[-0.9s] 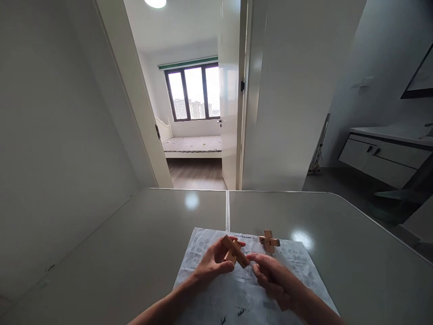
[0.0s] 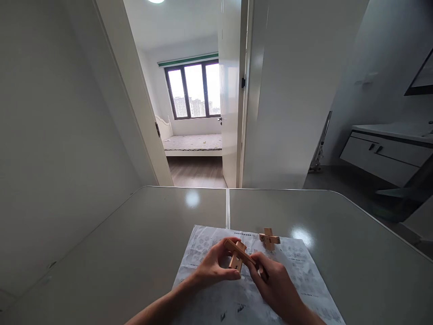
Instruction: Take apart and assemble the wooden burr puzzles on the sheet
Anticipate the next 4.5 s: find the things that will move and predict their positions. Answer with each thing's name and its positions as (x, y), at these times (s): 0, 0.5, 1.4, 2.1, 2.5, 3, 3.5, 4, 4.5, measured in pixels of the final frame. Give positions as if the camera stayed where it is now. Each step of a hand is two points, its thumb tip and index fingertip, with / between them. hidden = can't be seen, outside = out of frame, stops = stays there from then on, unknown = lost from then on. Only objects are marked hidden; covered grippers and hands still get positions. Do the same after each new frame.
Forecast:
notched wooden puzzle piece: (237, 258) (236, 264) (238, 269) (235, 268) (234, 268) (234, 270) (233, 272) (236, 266) (238, 263)
left hand: (239, 279)/(241, 243) (240, 289)/(245, 251) (237, 246)/(243, 253) (236, 247)/(242, 254) (236, 246)/(241, 256) (236, 247)/(235, 258) (237, 247)/(238, 258) (235, 245)/(239, 243) (242, 260)/(246, 266)

